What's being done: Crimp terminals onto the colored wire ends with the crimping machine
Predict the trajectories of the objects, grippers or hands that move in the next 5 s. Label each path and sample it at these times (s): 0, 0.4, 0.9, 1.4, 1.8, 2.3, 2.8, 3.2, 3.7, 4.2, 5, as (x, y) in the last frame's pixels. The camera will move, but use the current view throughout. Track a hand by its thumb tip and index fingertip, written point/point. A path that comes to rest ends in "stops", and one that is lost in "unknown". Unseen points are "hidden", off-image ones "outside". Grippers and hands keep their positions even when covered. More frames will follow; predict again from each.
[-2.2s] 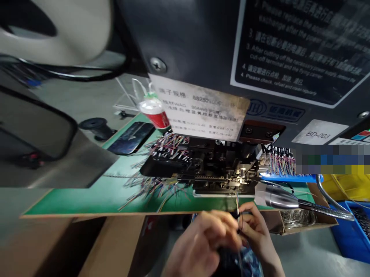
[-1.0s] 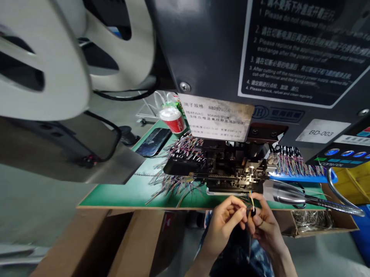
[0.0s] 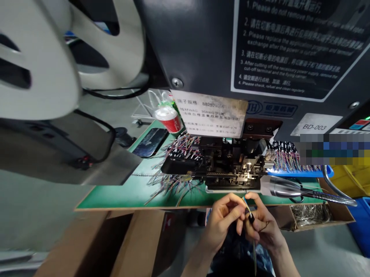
short cable with colored wire ends: (251, 218) (251, 213) (245, 213) (243, 213) (243, 214) (242, 214) (241, 213) (238, 219) (242, 215) (242, 211) (242, 211)
left hand: (246, 206)/(242, 211) (247, 211)/(245, 210) (245, 212)/(242, 215) (242, 206)/(238, 211) (240, 199)/(236, 205) (239, 209)/(237, 216) (238, 208)/(237, 214) (235, 218)/(234, 226) (238, 210)/(236, 219) (240, 210)/(238, 222) (252, 223)/(246, 218)
right hand: (253, 223)/(242, 201) (252, 216)/(243, 218) (246, 218)/(239, 215) (242, 218)/(245, 215) (242, 221)/(244, 218) (241, 219)/(239, 219) (239, 218)/(237, 218) (237, 224)/(233, 226) (239, 220)/(237, 221) (240, 216)/(235, 218) (242, 214)/(238, 211)

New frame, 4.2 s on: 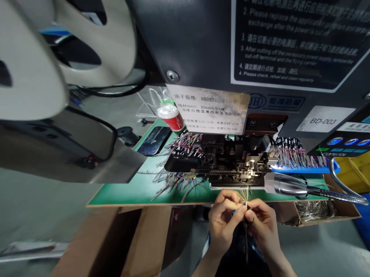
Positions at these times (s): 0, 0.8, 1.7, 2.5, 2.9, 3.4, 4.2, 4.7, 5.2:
short cable with colored wire ends: (246, 208) (245, 207) (244, 205) (242, 195) stops
left hand: (244, 207)/(242, 219) (255, 219)/(250, 214) (249, 215)/(249, 220) (251, 200)/(247, 207) (252, 199)/(247, 207) (248, 197)/(247, 204) (246, 201)/(247, 209) (245, 197)/(246, 208) (245, 197)/(244, 207)
right hand: (243, 212)/(239, 214) (246, 211)/(241, 208) (244, 207)/(242, 202) (247, 184)/(243, 183) (246, 183)/(243, 181) (246, 184)/(245, 179) (247, 184)/(244, 182) stops

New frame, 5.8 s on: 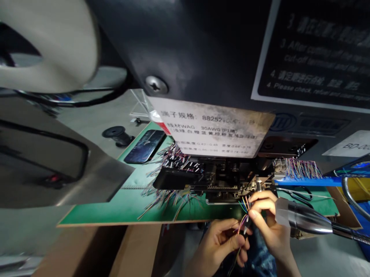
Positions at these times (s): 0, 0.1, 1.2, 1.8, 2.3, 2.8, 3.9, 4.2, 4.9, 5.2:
left hand: (246, 236)/(248, 239) (247, 233)/(248, 237) (249, 222)/(250, 226) (246, 225)/(248, 229) (248, 221)/(250, 225) (244, 232)/(249, 232) (246, 225)/(248, 228) (245, 236)/(249, 236) (247, 222)/(251, 222) (243, 232)/(248, 230)
right hand: (249, 209)/(248, 215) (250, 206)/(249, 206) (249, 200)/(247, 198) (249, 205)/(248, 201) (250, 199)/(246, 197) (249, 206)/(247, 211) (250, 202)/(246, 200) (250, 209)/(249, 210) (250, 199)/(247, 196) (249, 205)/(246, 205)

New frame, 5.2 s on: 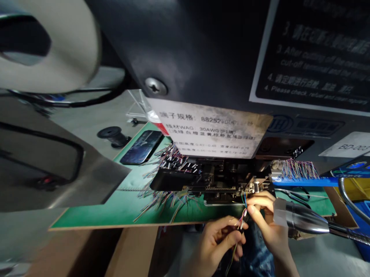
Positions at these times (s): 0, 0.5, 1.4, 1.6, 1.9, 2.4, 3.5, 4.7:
left hand: (241, 233)/(247, 231) (246, 225)/(249, 227) (240, 239)/(243, 240) (245, 230)/(248, 233) (247, 223)/(249, 226) (243, 228)/(247, 229) (242, 222)/(248, 223) (240, 219)/(247, 222)
right hand: (248, 206)/(244, 206) (249, 201)/(245, 200) (247, 210)/(248, 214) (250, 204)/(249, 202) (249, 200)/(246, 197) (249, 202)/(245, 199) (249, 200)/(245, 198) (248, 199)/(244, 196)

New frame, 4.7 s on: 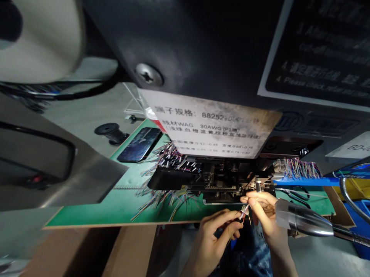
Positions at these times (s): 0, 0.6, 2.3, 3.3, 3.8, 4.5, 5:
short cable with colored wire ends: (243, 215) (247, 241) hidden hidden hidden hidden hidden
short cable with colored wire ends: hidden hidden hidden hidden hidden (192, 230) (202, 216)
left hand: (239, 219)/(247, 222) (245, 245)/(248, 247) unknown
right hand: (248, 198)/(244, 195) (255, 239)/(251, 217) unknown

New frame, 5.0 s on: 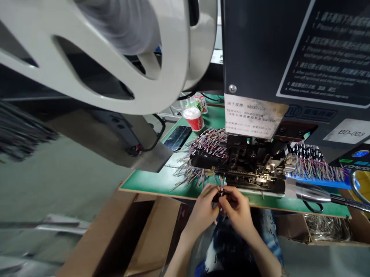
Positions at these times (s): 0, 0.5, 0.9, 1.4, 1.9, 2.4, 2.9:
short cable with colored wire ends: (222, 195) (241, 208) (255, 211) (262, 213) (261, 210) (256, 206) (259, 207)
short cable with colored wire ends: (217, 196) (205, 195) (203, 178) hidden hidden hidden hidden
left hand: (217, 200)/(224, 200) (199, 191)/(206, 189) (202, 178)/(204, 179) (256, 214)/(251, 192) (259, 202)/(259, 210) (254, 204)/(256, 211) (258, 202)/(256, 210)
right hand: (218, 198)/(218, 193) (236, 207)/(234, 207) (256, 215)/(251, 209) (266, 215)/(254, 208) (263, 214)/(255, 203) (254, 212)/(255, 210) (257, 213)/(261, 218)

